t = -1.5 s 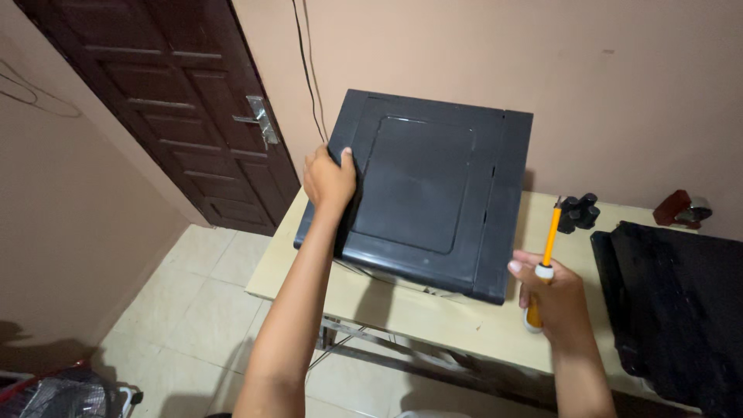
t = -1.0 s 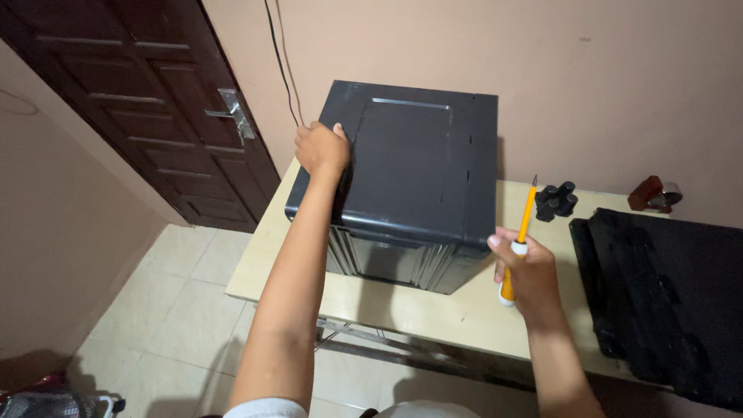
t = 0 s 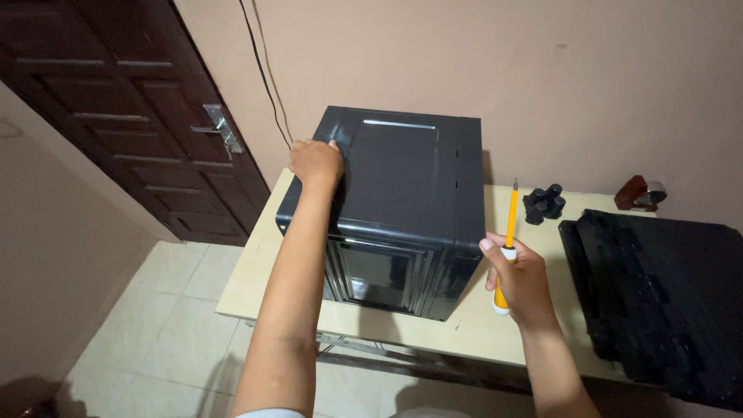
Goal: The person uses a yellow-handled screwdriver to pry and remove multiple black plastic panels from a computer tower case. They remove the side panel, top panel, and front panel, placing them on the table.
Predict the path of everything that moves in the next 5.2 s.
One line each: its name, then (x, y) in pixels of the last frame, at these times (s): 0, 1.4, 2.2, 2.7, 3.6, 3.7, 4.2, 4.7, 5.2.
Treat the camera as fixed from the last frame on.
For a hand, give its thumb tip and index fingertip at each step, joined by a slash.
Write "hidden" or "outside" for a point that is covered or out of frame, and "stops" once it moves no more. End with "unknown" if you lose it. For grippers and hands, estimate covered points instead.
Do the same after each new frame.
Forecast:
yellow and white screwdriver: (507, 253) (473, 327) (467, 329) (493, 318) (500, 154) (501, 142) (480, 109) (465, 107) (514, 93)
left hand: (333, 141)/(308, 146) (503, 220)/(486, 220) (499, 217)/(483, 217) (506, 194)/(496, 185) (492, 244)/(456, 180) stops
right hand: (482, 244)/(482, 236) (471, 313)/(462, 329) (465, 312)/(455, 331) (501, 312)/(480, 308) (515, 168)/(512, 150) (512, 149)/(509, 135) (500, 107)/(489, 101) (493, 101)/(480, 102) (528, 105)/(531, 82)

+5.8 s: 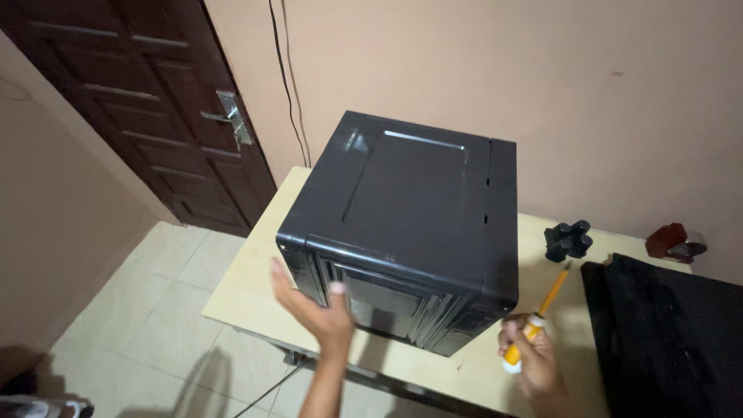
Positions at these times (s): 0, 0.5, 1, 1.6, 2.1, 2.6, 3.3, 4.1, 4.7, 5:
yellow and white screwdriver: (536, 320) (488, 328) (519, 293) (539, 233) (525, 211) (518, 211) (583, 339) (561, 306) (550, 293) (540, 296)
black plastic box case: (401, 226) (397, 228) (410, 228) (412, 230) (406, 232) (407, 239) (405, 242) (401, 245) (401, 239) (400, 239)
white woven-texture door panel: hidden hidden hidden hidden (376, 330) (377, 335) (355, 344) stops
left hand: (334, 278)/(274, 266) (300, 282)/(310, 276) (303, 249)/(302, 266) (318, 169)/(302, 193) (329, 170)/(312, 188) (333, 168)/(315, 184) (453, 326)/(436, 265) (483, 343)/(462, 302) stops
right hand: (512, 327)/(515, 325) (471, 334)/(475, 338) (497, 300)/(502, 294) (514, 238)/(513, 237) (505, 215)/(506, 221) (501, 211)/(501, 218) (608, 363)/(598, 336) (593, 317)/(577, 302) (561, 297)/(571, 288) (559, 296)/(556, 295)

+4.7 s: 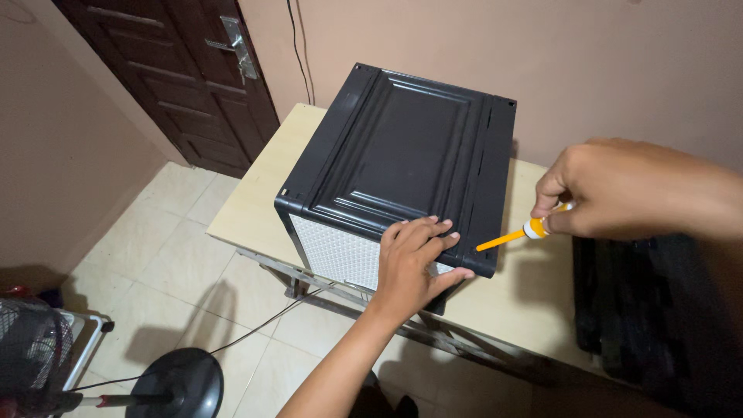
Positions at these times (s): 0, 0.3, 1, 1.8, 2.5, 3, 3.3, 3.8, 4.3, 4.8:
yellow and white screwdriver: (533, 229) (522, 229) (541, 243) (539, 217) (601, 259) (511, 336) (422, 330) (410, 334) (335, 329) (288, 280)
white woven-texture door panel: (353, 257) (353, 257) (353, 257) (353, 257) (353, 257) (353, 257) (373, 265) (364, 266) (319, 303) (311, 319)
left hand: (471, 276)/(454, 239) (469, 277)/(453, 239) (471, 278)/(454, 239) (472, 279)/(453, 240) (456, 274)/(449, 240) (325, 266)/(296, 256) (330, 271)/(328, 266) (326, 281)/(328, 281) (299, 335)/(308, 324) (301, 353)/(309, 332)
right hand: (542, 231)/(552, 225) (539, 229)/(537, 230) (560, 251)/(551, 240) (566, 224)/(555, 209) (632, 279)/(618, 254) (522, 352)/(496, 342) (436, 346)/(424, 343) (420, 353)/(406, 345) (345, 353)/(334, 342) (295, 296)/(279, 292)

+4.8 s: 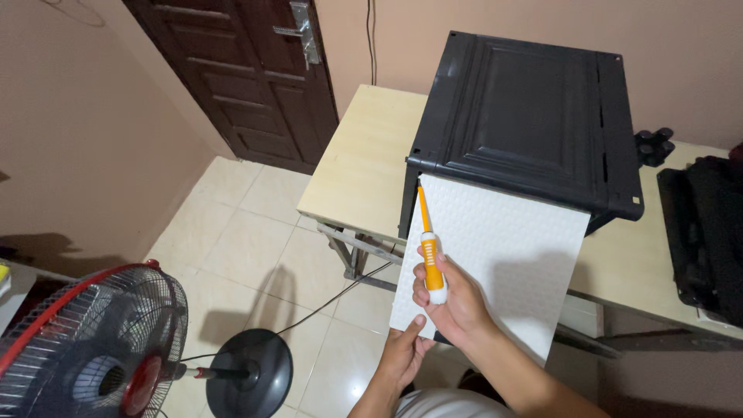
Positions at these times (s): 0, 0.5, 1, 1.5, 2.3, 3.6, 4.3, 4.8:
yellow and white screwdriver: (430, 240) (444, 266) (629, 317) (588, 325) outside outside outside outside
white woven-texture door panel: (488, 265) (498, 273) (504, 283) (497, 315) (693, 410) outside outside outside
left hand: (422, 317)/(421, 299) (430, 336)/(430, 318) (435, 343)/(439, 329) (427, 377)/(421, 348) outside/(540, 398) (520, 296)/(513, 260) (557, 250)/(549, 244) (578, 249)/(568, 234)
right hand: (441, 254)/(419, 253) (451, 284)/(439, 282) (596, 303)/(596, 304) (559, 325)/(560, 304) outside outside outside outside

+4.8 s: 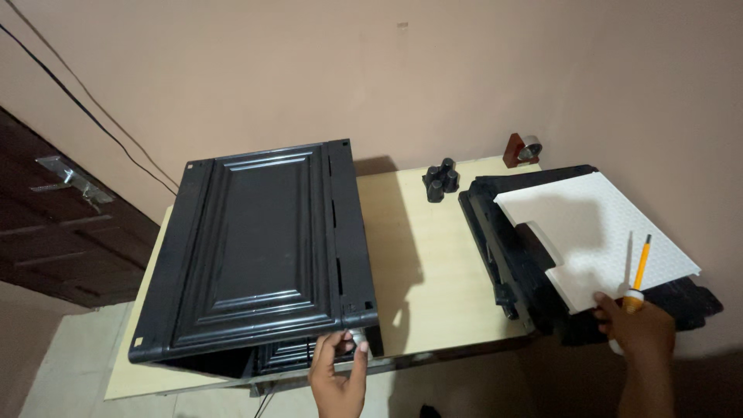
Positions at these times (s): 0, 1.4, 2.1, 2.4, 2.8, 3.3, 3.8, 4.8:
yellow and white screwdriver: (634, 296) (403, 305) (401, 291) (403, 289) (403, 290) (423, 378) (412, 311) (395, 296)
black plastic box case: (265, 261) (265, 277) (257, 281) (257, 279) (257, 281) (250, 289) (245, 293) (251, 284)
white woven-texture door panel: (592, 236) (564, 253) stops
left hand: (362, 343)/(349, 331) outside (325, 343)/(338, 319) (321, 343)/(338, 318) (321, 342)/(339, 318) (331, 345)/(338, 323) (334, 347)/(331, 324) (357, 349)/(336, 318)
right hand: (598, 296)/(608, 311) (378, 314)/(386, 298) (380, 303)/(384, 286) (383, 300)/(387, 282) (384, 301)/(387, 286) (411, 369)/(405, 370) (397, 310)/(393, 305) (413, 315)/(400, 287)

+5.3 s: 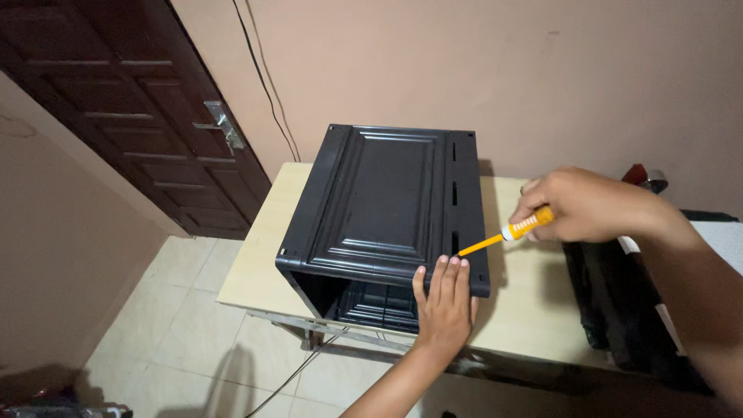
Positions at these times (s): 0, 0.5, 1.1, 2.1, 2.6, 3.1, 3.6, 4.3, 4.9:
yellow and white screwdriver: (510, 232) (534, 236) (494, 132) (515, 139) (519, 194) (494, 199) (525, 165) (524, 179) (524, 186)
right hand: (522, 244)/(505, 227) (549, 243)/(538, 230) (510, 133)/(503, 121) (529, 149)/(530, 136) (537, 201)/(537, 185) (515, 194)/(504, 186) (545, 172)/(544, 156) (542, 184)/(539, 170) (537, 197)/(541, 181)

